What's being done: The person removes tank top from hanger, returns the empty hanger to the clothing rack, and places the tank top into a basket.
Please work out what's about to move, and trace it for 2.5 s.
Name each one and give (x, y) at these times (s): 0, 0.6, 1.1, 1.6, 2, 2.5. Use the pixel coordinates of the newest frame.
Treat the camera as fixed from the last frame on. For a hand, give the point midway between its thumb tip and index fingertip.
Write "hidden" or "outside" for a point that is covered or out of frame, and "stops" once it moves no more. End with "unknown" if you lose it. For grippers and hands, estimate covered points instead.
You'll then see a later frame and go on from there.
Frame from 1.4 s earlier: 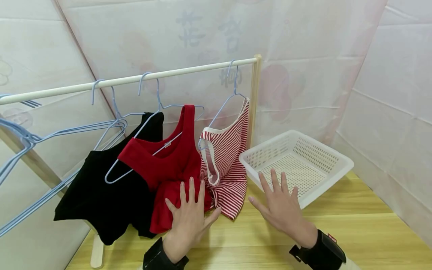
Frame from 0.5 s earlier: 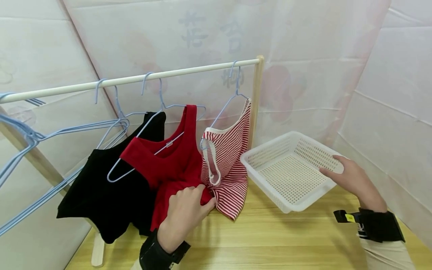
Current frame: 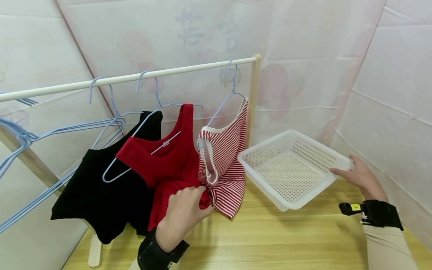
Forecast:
left hand: (209, 205) (210, 201) (197, 178) (204, 142) (215, 129) (222, 117)

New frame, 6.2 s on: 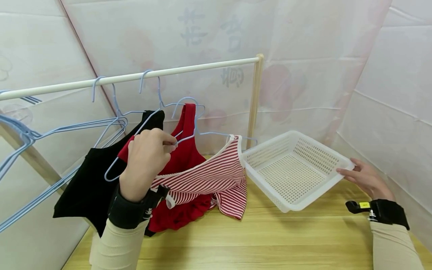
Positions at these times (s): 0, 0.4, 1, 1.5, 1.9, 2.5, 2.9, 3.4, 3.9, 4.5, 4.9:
light blue wire hanger: hidden (210, 166) (214, 175) (212, 178) (210, 177) (212, 179) stops

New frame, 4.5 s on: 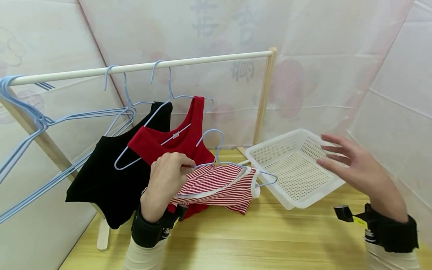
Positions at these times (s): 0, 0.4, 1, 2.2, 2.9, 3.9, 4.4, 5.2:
light blue wire hanger: (219, 175) (220, 175) (221, 176) (208, 175) (201, 173) (196, 170) (196, 169) (197, 166)
left hand: (194, 167) (196, 167) (199, 169) (184, 168) (176, 167) (171, 166) (170, 165) (174, 165)
right hand: (326, 149) (281, 167) (254, 178) (263, 183) (268, 179) (271, 175) (274, 174) (266, 180)

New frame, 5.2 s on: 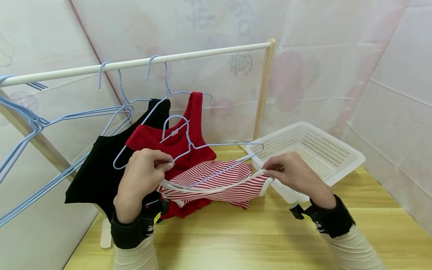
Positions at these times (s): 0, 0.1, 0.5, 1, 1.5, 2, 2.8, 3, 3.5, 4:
red and white striped tank top: (216, 184) (216, 184) (216, 187) (221, 189) (222, 188) (223, 192) (222, 194) (223, 194) (223, 196) hidden
light blue wire hanger: (197, 164) (201, 163) (212, 167) (222, 167) (224, 163) (219, 161) (223, 150) (225, 148) (227, 140) hidden
left hand: (173, 163) (177, 164) (193, 166) (207, 167) (212, 166) (211, 166) (215, 155) (217, 152) (220, 142) unknown
right hand: (267, 176) (264, 178) (257, 184) (254, 187) (252, 190) (250, 200) (254, 206) stops

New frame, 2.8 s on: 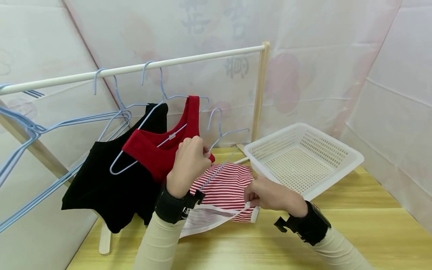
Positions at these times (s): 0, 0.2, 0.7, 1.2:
light blue wire hanger: (219, 152) (221, 150) (223, 143) hidden
left hand: (211, 157) (214, 155) (217, 145) unknown

